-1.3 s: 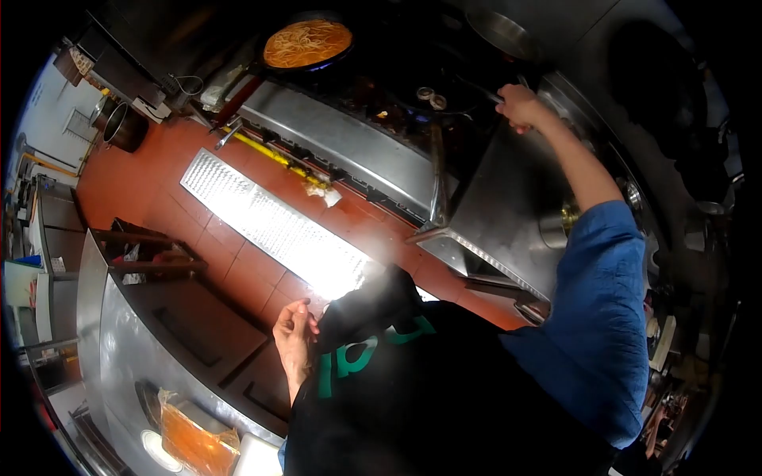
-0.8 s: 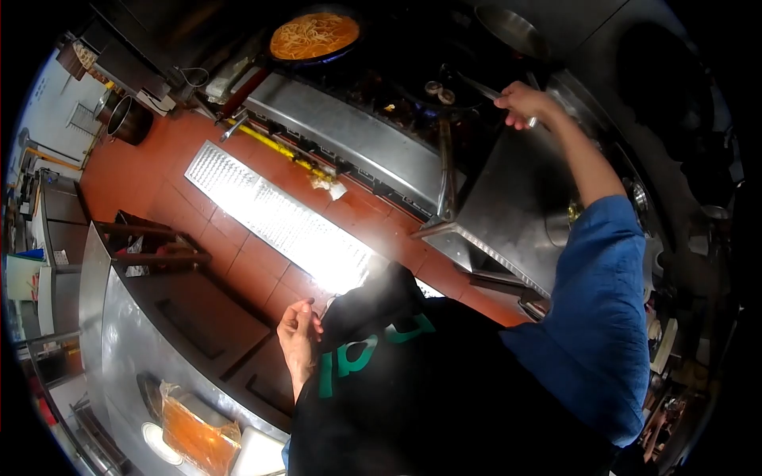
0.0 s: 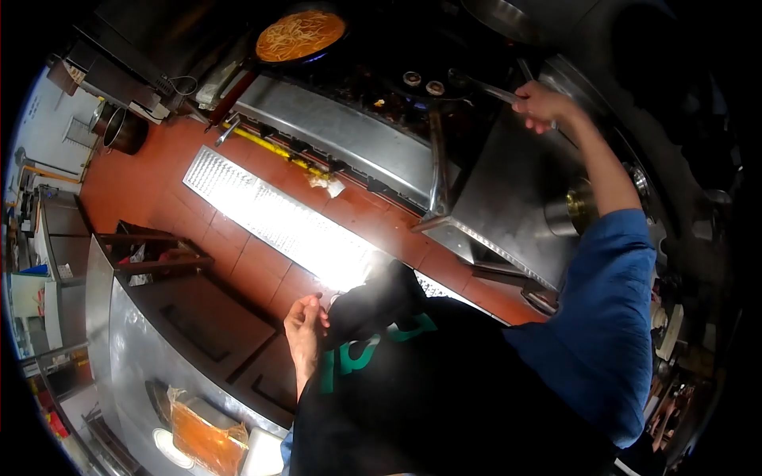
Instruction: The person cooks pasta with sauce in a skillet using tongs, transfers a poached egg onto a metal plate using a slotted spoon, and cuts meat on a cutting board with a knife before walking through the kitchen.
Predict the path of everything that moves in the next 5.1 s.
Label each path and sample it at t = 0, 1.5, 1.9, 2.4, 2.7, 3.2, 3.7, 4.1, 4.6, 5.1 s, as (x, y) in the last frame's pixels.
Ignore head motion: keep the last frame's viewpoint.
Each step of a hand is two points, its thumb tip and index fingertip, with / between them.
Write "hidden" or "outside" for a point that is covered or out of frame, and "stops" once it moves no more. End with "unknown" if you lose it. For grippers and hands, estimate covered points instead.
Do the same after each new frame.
plain metal tongs: (497, 92) outside stops
plastic-wrapped tray of orange sauce: (207, 433) (207, 433) (207, 433) (207, 433) (214, 434) (218, 431) (200, 401) (193, 291) (228, 282) (218, 303)
steel under-counter fridge door: (196, 326) hidden hidden hidden hidden (225, 244) (202, 216) stops
left hand: (314, 299)/(321, 300) outside/(376, 475) outside/(349, 475) (302, 474)/(303, 469) (237, 469)/(243, 457) (208, 471)/(217, 473) (204, 444)/(202, 440) (189, 345)/(188, 342) (192, 316)/(179, 316) (182, 340)/(168, 348)
right hand: (515, 104)/(518, 108) outside outside (224, 351)/(230, 350) (214, 329)/(219, 336) (184, 263)/(199, 262) (179, 374)/(191, 375) (187, 240)/(193, 241) (239, 247)/(242, 247) (221, 286)/(223, 284)

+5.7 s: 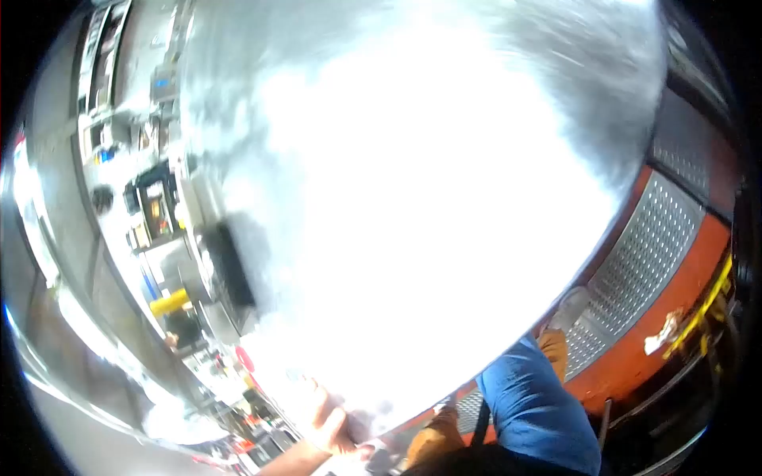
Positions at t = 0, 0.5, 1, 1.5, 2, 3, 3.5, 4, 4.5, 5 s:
steel under-counter fridge door: (691, 145) (694, 130) (642, 230) hidden hidden hidden hidden hidden hidden hidden
left hand: (372, 450)/(342, 405) (350, 459)/(320, 420) outside/(280, 457) (282, 448)/(282, 444) outside outside outside (346, 473)/(346, 471) (345, 461)/(346, 460) (290, 424)/(290, 423)

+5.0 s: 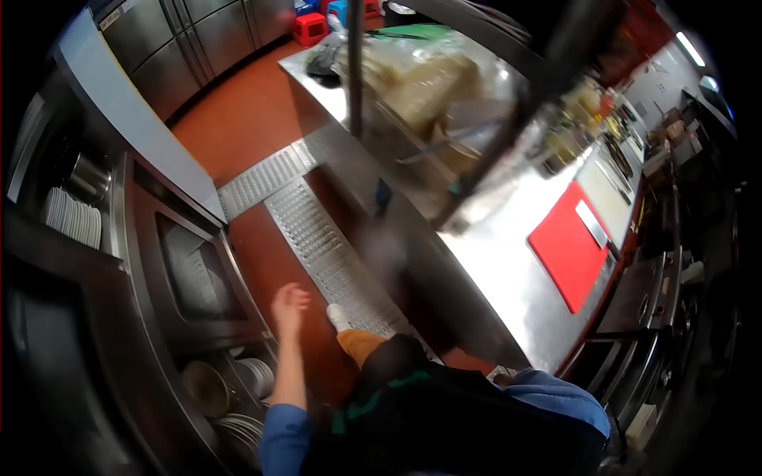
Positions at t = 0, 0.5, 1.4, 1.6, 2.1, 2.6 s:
glass fridge door with paper notice: hidden hidden (100, 77) (100, 77) (100, 77) (68, 104)
left hand: (298, 295)/(299, 291) (244, 269)/(244, 267) (199, 110)/(200, 114) (200, 112)/(201, 115) (151, 132)/(152, 136) (119, 163)/(122, 163)
right hand: (468, 370)/(474, 374) (244, 171)/(247, 175) (243, 72)/(244, 74) (203, 48)/(205, 50) (171, 85)/(174, 85) (93, 150)/(94, 151)

